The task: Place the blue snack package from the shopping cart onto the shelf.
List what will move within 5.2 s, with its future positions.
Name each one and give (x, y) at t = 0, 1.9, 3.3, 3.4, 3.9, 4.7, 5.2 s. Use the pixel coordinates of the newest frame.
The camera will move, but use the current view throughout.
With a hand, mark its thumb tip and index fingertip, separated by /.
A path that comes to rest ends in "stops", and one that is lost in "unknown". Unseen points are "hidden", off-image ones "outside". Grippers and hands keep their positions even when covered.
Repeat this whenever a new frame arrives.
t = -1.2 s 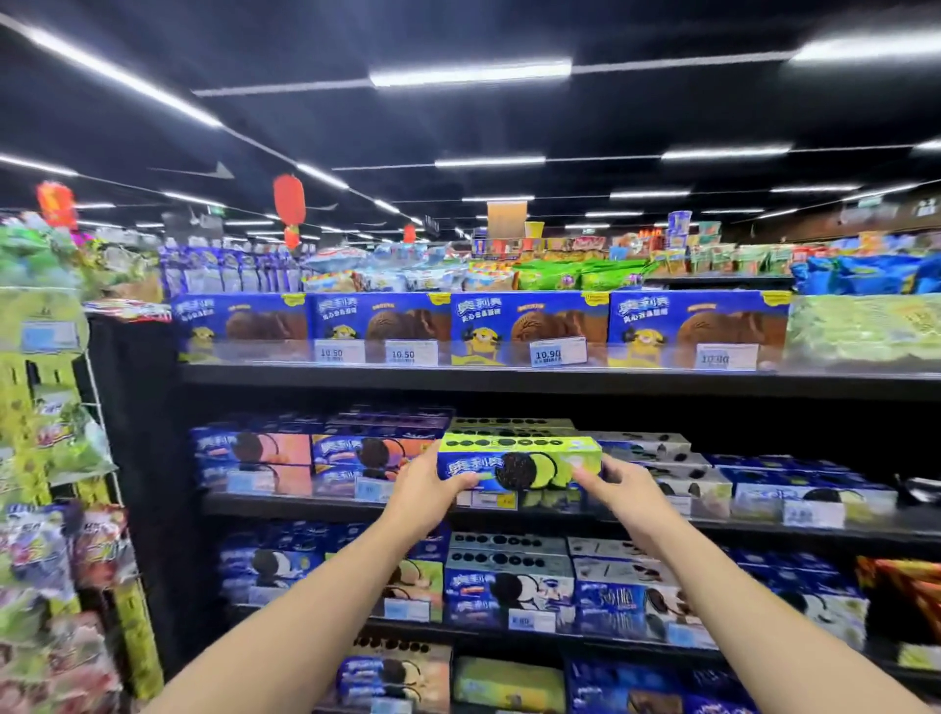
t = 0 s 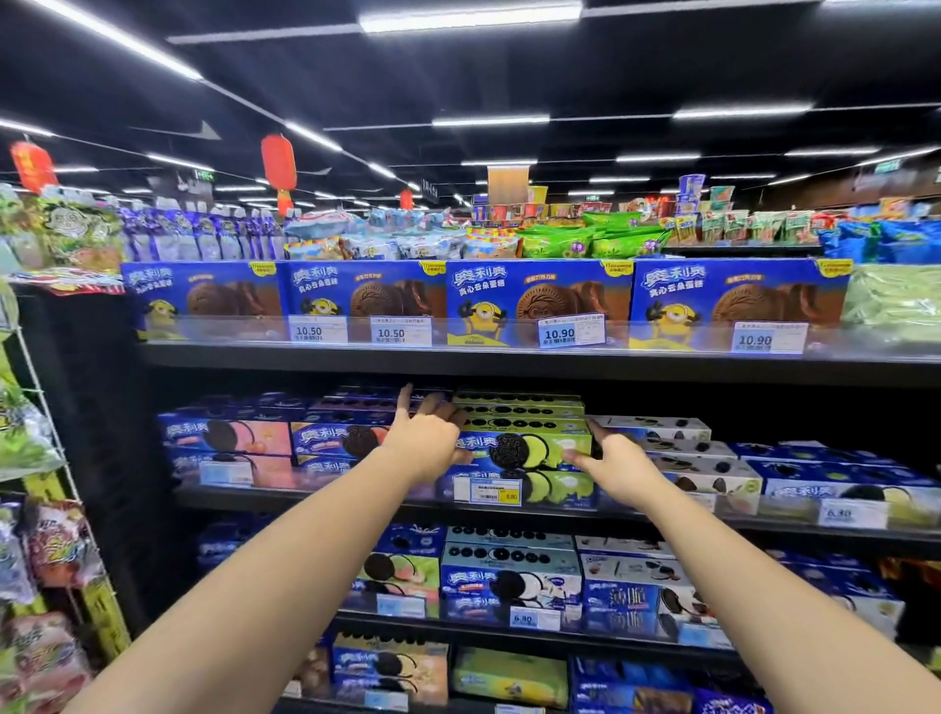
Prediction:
blue and white Oreo Thins box: hidden outside outside outside outside (755, 469) (702, 458)
left hand: (469, 450)/(461, 411) outside outside outside outside (699, 478)/(652, 421) (649, 461)/(619, 431)
right hand: (561, 451)/(581, 415) outside outside outside outside/(740, 713) (813, 475)/(807, 448) (755, 461)/(754, 427)

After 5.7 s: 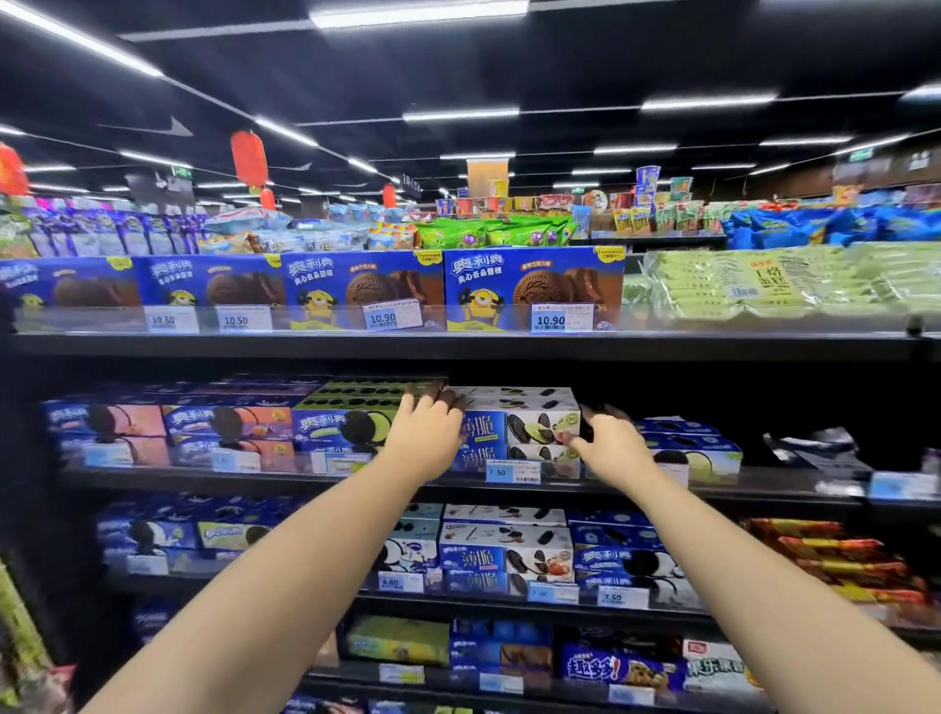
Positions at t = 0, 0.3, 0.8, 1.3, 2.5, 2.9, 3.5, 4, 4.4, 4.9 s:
left hand: (464, 433)/(454, 407) (421, 500)/(423, 472) (215, 696)/(220, 667) outside unknown
right hand: (561, 435)/(580, 430) (550, 480)/(563, 458) (329, 660)/(336, 624) outside unknown

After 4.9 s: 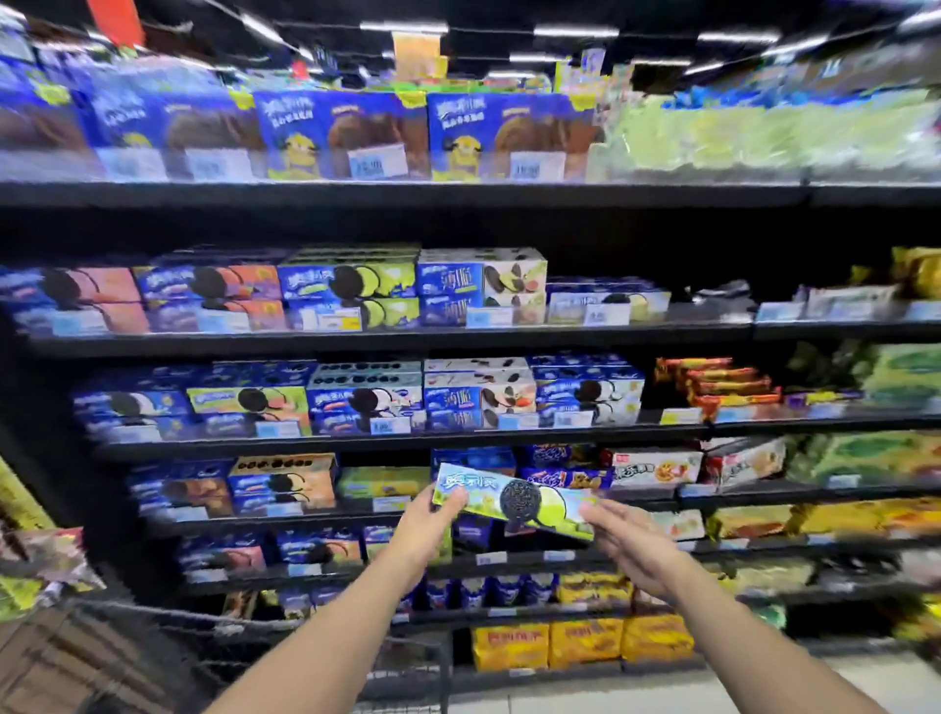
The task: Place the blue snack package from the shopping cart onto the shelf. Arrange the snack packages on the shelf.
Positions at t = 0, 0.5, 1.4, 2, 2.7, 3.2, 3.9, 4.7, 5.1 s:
blue and yellow-green Oreo box: (515, 502) (606, 360) (638, 283) (604, 284) (592, 283) (599, 281) stops
left hand: (466, 485)/(453, 482) (563, 349)/(531, 330) (618, 282)/(590, 264) (592, 285)/(591, 248) (582, 293)/(585, 247) (581, 294)/(591, 244) (550, 311)/(544, 271) (395, 319)/(350, 308) (384, 319)/(348, 305)
right hand: (578, 518)/(578, 511) (680, 359)/(673, 344) (693, 290)/(702, 256) (677, 296)/(660, 258) (655, 296)/(645, 272) (659, 292)/(662, 283) (655, 309)/(668, 298) (469, 333)/(464, 314) (462, 330)/(457, 314)

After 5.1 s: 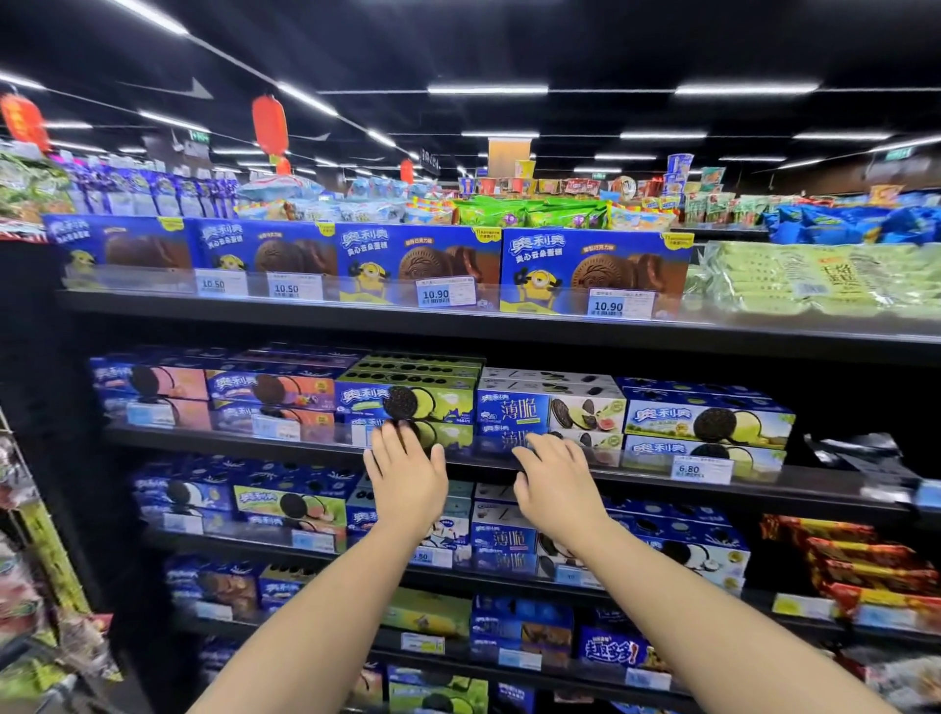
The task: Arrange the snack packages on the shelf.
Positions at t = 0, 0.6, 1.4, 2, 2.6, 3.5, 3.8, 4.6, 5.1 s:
left hand: (434, 447)/(400, 425) (421, 442)/(389, 410) (379, 462)/(347, 430) (245, 456)/(226, 425) (232, 443)/(226, 412) (188, 432)/(183, 405) (186, 434)/(189, 409) (159, 493)/(166, 464) (181, 533)/(186, 511)
right hand: (520, 473)/(516, 450) (466, 472)/(458, 427) (421, 487)/(427, 438) (289, 473)/(309, 425) (291, 459)/(316, 415) (233, 452)/(262, 412) (216, 457)/(245, 418) (196, 513)/(218, 474) (217, 561)/(237, 525)

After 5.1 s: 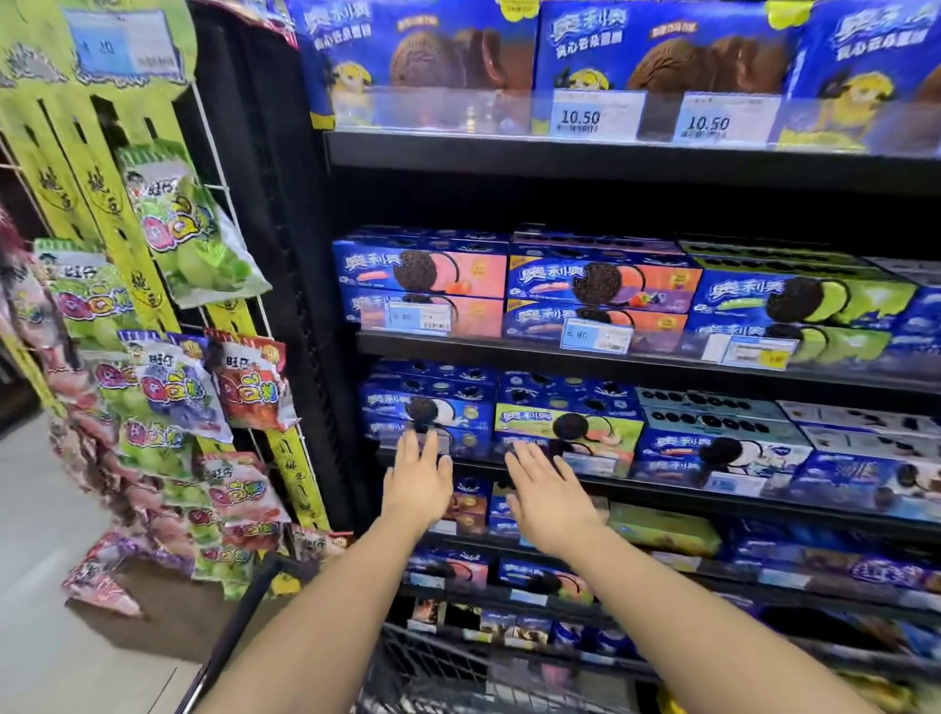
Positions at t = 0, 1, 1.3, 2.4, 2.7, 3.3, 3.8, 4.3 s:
left hand: (443, 456)/(428, 430) (521, 465)/(514, 436) (536, 467)/(527, 442) (674, 505)/(671, 463) (675, 503)/(668, 462) (844, 537)/(838, 491) (859, 533)/(839, 483) (933, 542)/(916, 494)
right hand: (510, 490)/(511, 448) (579, 488)/(578, 448) (608, 495)/(614, 458) (759, 517)/(766, 481) (768, 511)/(772, 472) (909, 550)/(889, 503) outside outside

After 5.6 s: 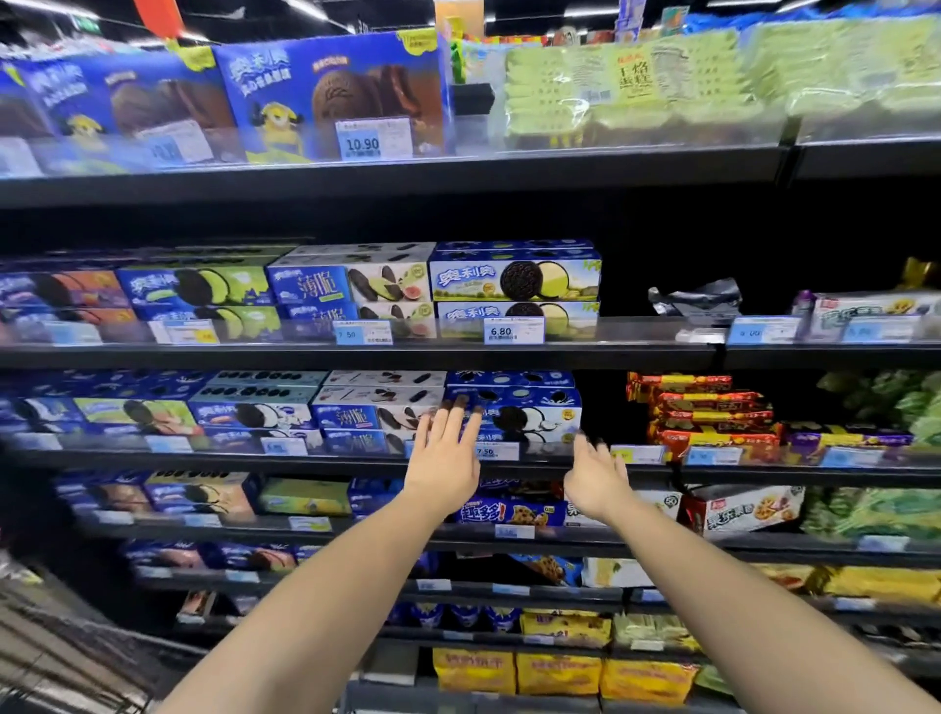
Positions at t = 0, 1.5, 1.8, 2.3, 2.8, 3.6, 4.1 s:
left hand: (475, 451)/(473, 409) (355, 533)/(356, 523) (354, 537)/(359, 531) (288, 548)/(286, 526) (153, 548)/(152, 526) (127, 535)/(129, 510) (125, 550)/(143, 535)
right hand: (574, 472)/(581, 434) (436, 537)/(433, 519) (437, 538)/(435, 522) (369, 567)/(393, 531) (239, 543)/(263, 510) (230, 524)/(237, 508) (203, 554)/(233, 530)

